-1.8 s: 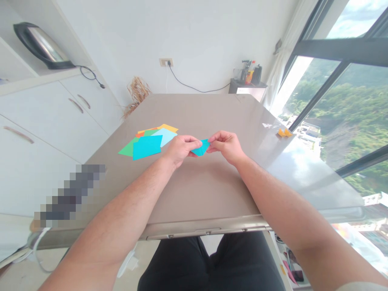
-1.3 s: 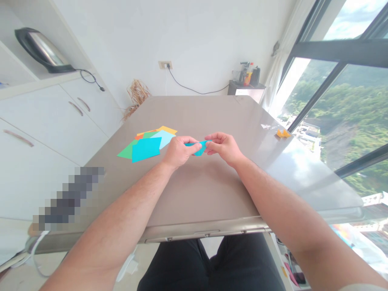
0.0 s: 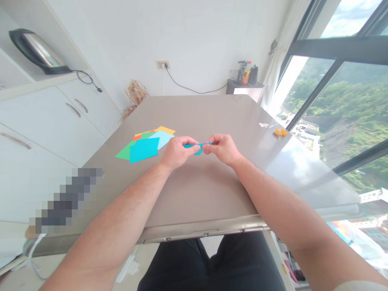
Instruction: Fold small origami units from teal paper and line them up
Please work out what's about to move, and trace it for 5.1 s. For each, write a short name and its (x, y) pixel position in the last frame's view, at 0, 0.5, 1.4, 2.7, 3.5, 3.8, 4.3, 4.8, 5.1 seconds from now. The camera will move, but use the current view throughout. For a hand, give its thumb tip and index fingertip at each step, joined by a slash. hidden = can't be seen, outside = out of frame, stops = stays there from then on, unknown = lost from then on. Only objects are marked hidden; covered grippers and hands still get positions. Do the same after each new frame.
folded teal paper: (199, 149) (200, 145) (201, 147) (202, 151) (198, 145) (198, 143) (191, 135) (201, 139) (200, 145)
left hand: (201, 146)/(199, 148) (200, 143)/(196, 144) (200, 141)/(197, 146) (203, 146)/(201, 147) (197, 141)/(193, 143) (194, 137)/(192, 140) (186, 133)/(187, 139) (196, 140)/(196, 131) (199, 140)/(196, 139)
right hand: (202, 147)/(206, 148) (204, 144)/(207, 146) (205, 145)/(207, 148) (203, 147)/(206, 149) (205, 145)/(211, 146) (207, 143)/(212, 145) (208, 134)/(209, 140) (206, 137)/(206, 136) (204, 141)/(203, 140)

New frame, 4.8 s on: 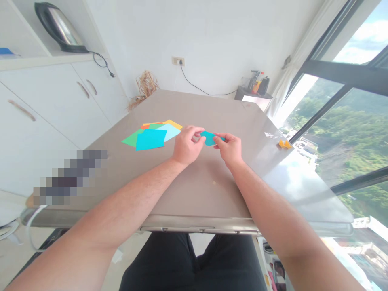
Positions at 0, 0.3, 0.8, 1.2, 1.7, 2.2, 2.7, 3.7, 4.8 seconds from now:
folded teal paper: (209, 138) (207, 143) (208, 145) (209, 146) (209, 144) (208, 141) (208, 141) (207, 141) (208, 147)
left hand: (204, 138)/(205, 130) (207, 139)/(204, 137) (206, 143)/(205, 139) (207, 142)/(207, 139) (203, 141)/(201, 138) (202, 138)/(203, 131) (201, 137)/(201, 134) (204, 135)/(196, 136) (210, 140)/(205, 134)
right hand: (214, 137)/(213, 136) (211, 140)/(210, 140) (212, 143)/(210, 141) (212, 143)/(210, 139) (217, 143)/(214, 142) (220, 141)/(213, 135) (220, 141)/(214, 137) (220, 134)/(226, 141) (210, 143)/(213, 146)

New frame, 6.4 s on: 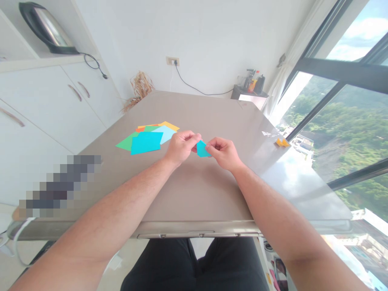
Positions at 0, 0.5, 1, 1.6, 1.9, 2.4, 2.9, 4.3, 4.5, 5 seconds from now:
left hand: (203, 135)/(199, 144) (206, 143)/(201, 146) (206, 147)/(202, 150) (201, 148)/(198, 148) (199, 144)/(196, 146) (200, 145)/(195, 145) (200, 145)/(196, 145) (205, 149)/(203, 151) (204, 149)/(202, 153) (203, 149)/(197, 149)

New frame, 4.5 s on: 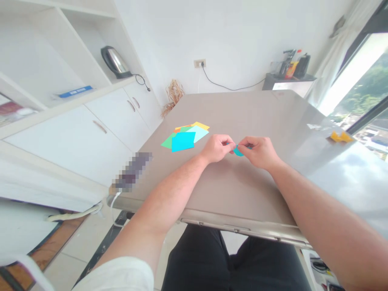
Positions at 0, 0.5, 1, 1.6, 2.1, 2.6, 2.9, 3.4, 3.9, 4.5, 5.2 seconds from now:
folded teal paper: (238, 151) (239, 150) (235, 149) (232, 141) (231, 143) (235, 138) (232, 135) (234, 143) (237, 146) stops
left hand: (236, 145)/(235, 149) (235, 146)/(229, 146) (231, 145)/(231, 148) (226, 135)/(224, 137) (225, 133)/(223, 135) (233, 131)/(228, 136) (242, 140)/(238, 135) (239, 141)/(238, 136) (239, 144)/(245, 139) (234, 141)/(240, 134) (239, 142)/(239, 140)
right hand: (242, 147)/(240, 151) (243, 148)/(243, 152) (240, 148)/(242, 152) (244, 143)/(245, 148) (242, 145)/(245, 150) (242, 143)/(244, 148) (237, 145)/(238, 151) (232, 146)/(237, 149) (239, 146)/(237, 144) (240, 144)/(238, 140) (240, 145)/(240, 138)

